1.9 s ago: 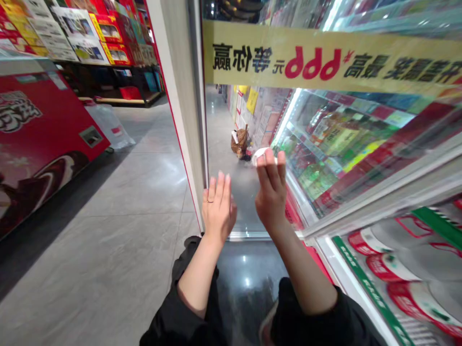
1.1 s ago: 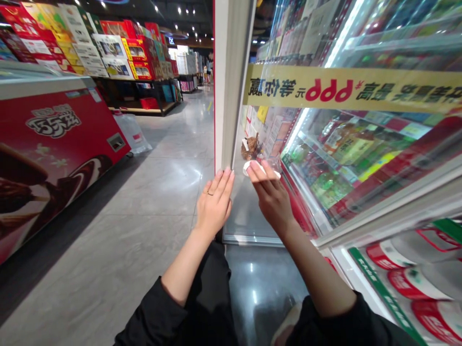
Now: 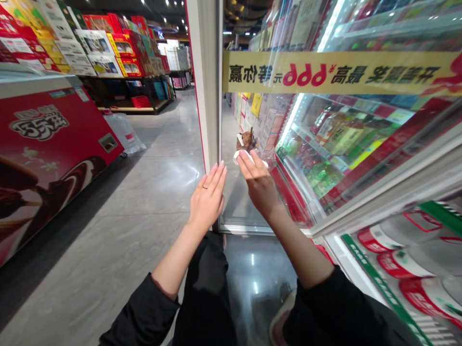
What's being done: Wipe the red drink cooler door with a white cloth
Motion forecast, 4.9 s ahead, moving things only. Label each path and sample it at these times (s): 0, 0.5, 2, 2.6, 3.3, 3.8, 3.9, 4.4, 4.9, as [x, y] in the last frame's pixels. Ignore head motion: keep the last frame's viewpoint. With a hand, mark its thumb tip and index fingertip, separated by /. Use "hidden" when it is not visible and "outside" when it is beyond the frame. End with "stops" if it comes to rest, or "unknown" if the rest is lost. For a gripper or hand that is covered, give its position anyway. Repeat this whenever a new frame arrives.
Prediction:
white cloth: [248, 160] [255, 167] [316, 159] [299, 160] [339, 169] [354, 170] [371, 167] [375, 172] [371, 180]
left hand: [217, 193]/[229, 168] [224, 198]/[236, 173] [289, 198]/[315, 174] [282, 188]/[309, 163] [311, 193]/[349, 170] [324, 197]/[371, 176] [326, 197]/[374, 176] [319, 202]/[361, 183] [304, 212]/[338, 192]
right hand: [248, 174]/[232, 158] [256, 183]/[239, 170] [314, 177]/[305, 158] [303, 177]/[289, 157] [331, 186]/[335, 162] [338, 184]/[345, 162] [354, 182]/[369, 159] [359, 189]/[372, 167] [355, 193]/[368, 173]

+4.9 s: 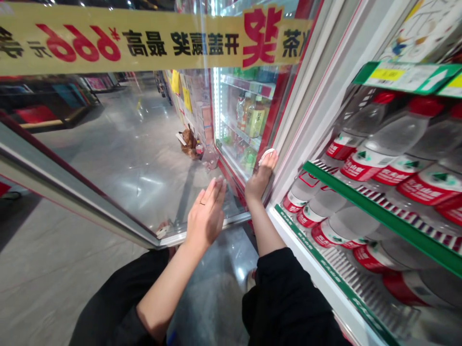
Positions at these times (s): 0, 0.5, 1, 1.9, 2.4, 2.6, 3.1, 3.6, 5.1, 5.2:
white cloth: [268, 157] [256, 152] [246, 155] [201, 167] [165, 174] [164, 174] [126, 178] [121, 191] [129, 203] [128, 209]
left hand: [212, 208]/[224, 181] [206, 205]/[215, 178] [190, 203]/[197, 174] [147, 205]/[147, 172] [114, 218]/[110, 185] [96, 221]/[79, 190] [83, 220]/[80, 191] [84, 229]/[73, 201] [109, 242]/[100, 212] [112, 241]/[102, 211]
right hand: [261, 172]/[265, 151] [251, 169]/[249, 146] [241, 171]/[241, 150] [205, 184]/[189, 163] [170, 188]/[152, 175] [167, 186]/[151, 173] [122, 188]/[107, 184] [124, 197]/[113, 192] [134, 207]/[125, 198] [133, 213]/[122, 206]

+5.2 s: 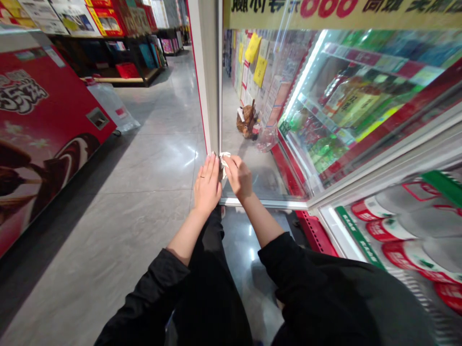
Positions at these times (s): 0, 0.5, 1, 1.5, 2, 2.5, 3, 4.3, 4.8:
white cloth: [225, 162] [231, 165] [240, 160] [252, 164] [260, 165] [276, 168] [290, 168] [337, 166] [359, 164]
left hand: [214, 182]/[218, 157] [219, 184]/[223, 157] [231, 181]/[239, 154] [238, 180]/[247, 153] [246, 181]/[259, 156] [261, 179]/[275, 158] [273, 182]/[294, 158] [307, 186]/[331, 166] [315, 185]/[339, 165]
right hand: [228, 166]/[221, 158] [235, 167]/[228, 159] [242, 165]/[234, 158] [255, 166]/[247, 158] [263, 169]/[257, 161] [282, 169]/[275, 162] [294, 170]/[287, 163] [338, 169]/[337, 160] [358, 170]/[359, 159]

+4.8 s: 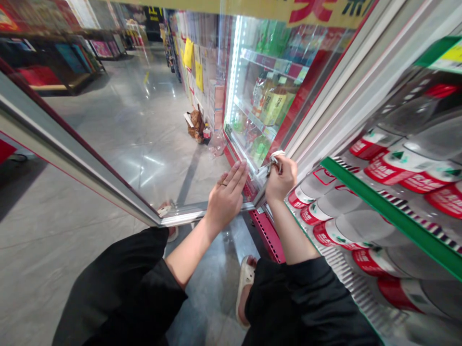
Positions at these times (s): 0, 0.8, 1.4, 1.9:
white cloth: [274, 161] [263, 173] [270, 171] [264, 171]
left hand: [235, 191]/[249, 167] [229, 196]/[241, 174] [225, 198]/[239, 175] [221, 199]/[234, 174]
right hand: [275, 166]/[273, 157] [267, 175]/[265, 172] [272, 175]/[270, 169] [264, 175]/[263, 171]

